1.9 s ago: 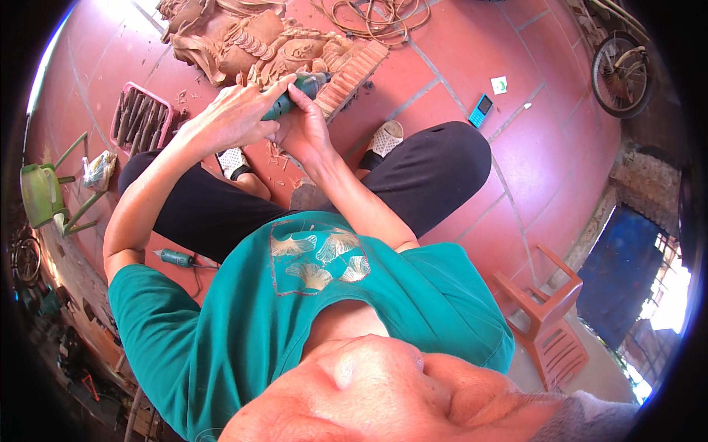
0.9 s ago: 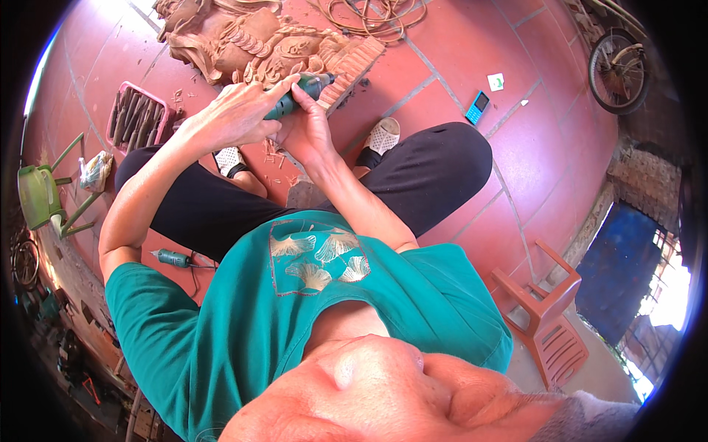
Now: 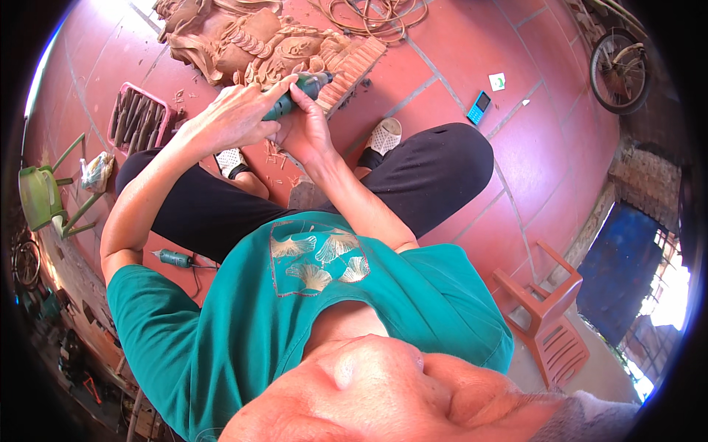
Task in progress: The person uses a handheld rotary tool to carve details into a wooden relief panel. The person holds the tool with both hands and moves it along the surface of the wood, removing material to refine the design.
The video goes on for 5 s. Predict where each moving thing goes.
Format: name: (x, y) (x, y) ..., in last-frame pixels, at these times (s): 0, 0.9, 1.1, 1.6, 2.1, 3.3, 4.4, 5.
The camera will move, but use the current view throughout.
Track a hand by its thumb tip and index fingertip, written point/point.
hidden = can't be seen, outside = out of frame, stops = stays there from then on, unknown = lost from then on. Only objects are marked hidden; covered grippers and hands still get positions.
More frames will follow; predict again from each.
left hand: (268, 125)/(293, 72) (280, 127)/(311, 75) (274, 128)/(302, 76) (266, 122)/(287, 69) (275, 127)/(299, 72) stops

